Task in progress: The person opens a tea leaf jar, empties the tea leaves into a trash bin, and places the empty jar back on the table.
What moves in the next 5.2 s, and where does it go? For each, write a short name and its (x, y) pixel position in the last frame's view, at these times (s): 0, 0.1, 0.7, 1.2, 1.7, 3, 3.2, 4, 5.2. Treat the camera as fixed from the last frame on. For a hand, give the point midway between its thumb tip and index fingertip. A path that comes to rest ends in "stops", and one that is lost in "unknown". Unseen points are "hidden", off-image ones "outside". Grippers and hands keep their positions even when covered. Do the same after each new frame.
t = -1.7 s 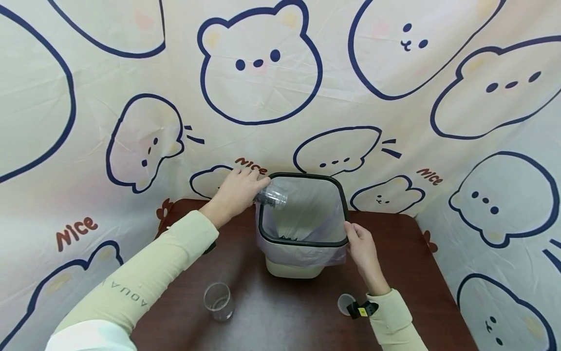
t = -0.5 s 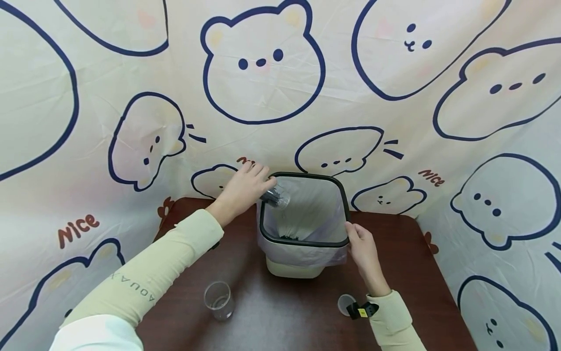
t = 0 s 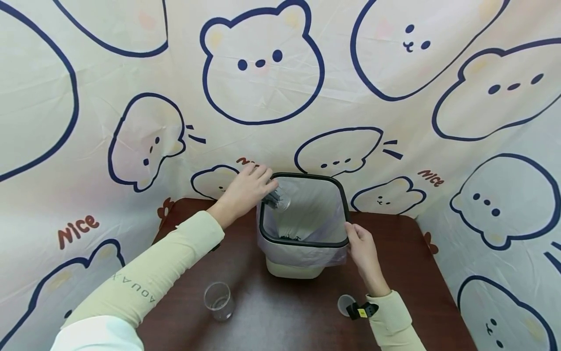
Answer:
clear tea leaf jar: (276, 196) (276, 196) (276, 200) (277, 202) (280, 202) (281, 200) (280, 199) (273, 187) (251, 191)
left hand: (260, 184) (261, 184) (263, 186) (266, 187) (266, 187) (264, 186) (264, 185) (259, 184) (244, 194)

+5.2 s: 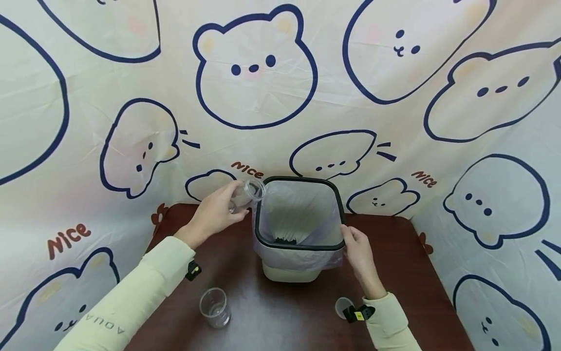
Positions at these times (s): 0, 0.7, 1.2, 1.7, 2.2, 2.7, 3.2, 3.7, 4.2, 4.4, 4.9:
clear tea leaf jar: (246, 195) (239, 200) (235, 209) (235, 218) (238, 231) (241, 242) (246, 250) (246, 260) (249, 263) (251, 265) (254, 271)
left hand: (239, 199) (234, 202) (233, 211) (235, 222) (239, 236) (241, 246) (246, 253) (247, 263) (251, 266) (253, 268) (256, 274)

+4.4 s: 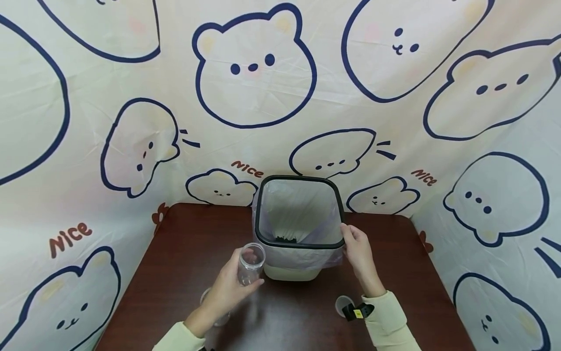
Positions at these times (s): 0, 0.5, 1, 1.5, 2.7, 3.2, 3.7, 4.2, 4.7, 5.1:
clear tea leaf jar: (251, 263) (255, 269) (260, 275) (266, 284) (267, 294) (265, 296) stops
left hand: (253, 266) (256, 272) (261, 278) (265, 286) (267, 296) (266, 298) stops

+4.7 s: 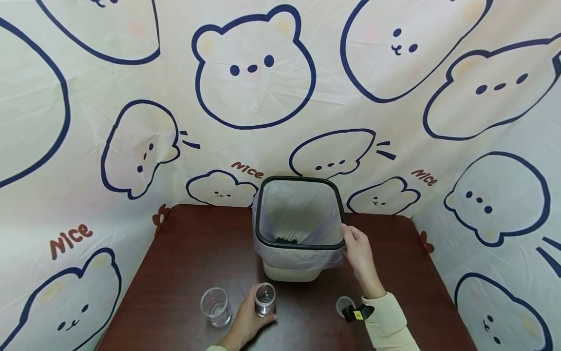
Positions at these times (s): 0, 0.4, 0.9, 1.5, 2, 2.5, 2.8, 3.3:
left hand: (265, 301) (263, 299) (261, 297) (259, 290) (253, 285) (248, 279) (242, 269) (236, 253)

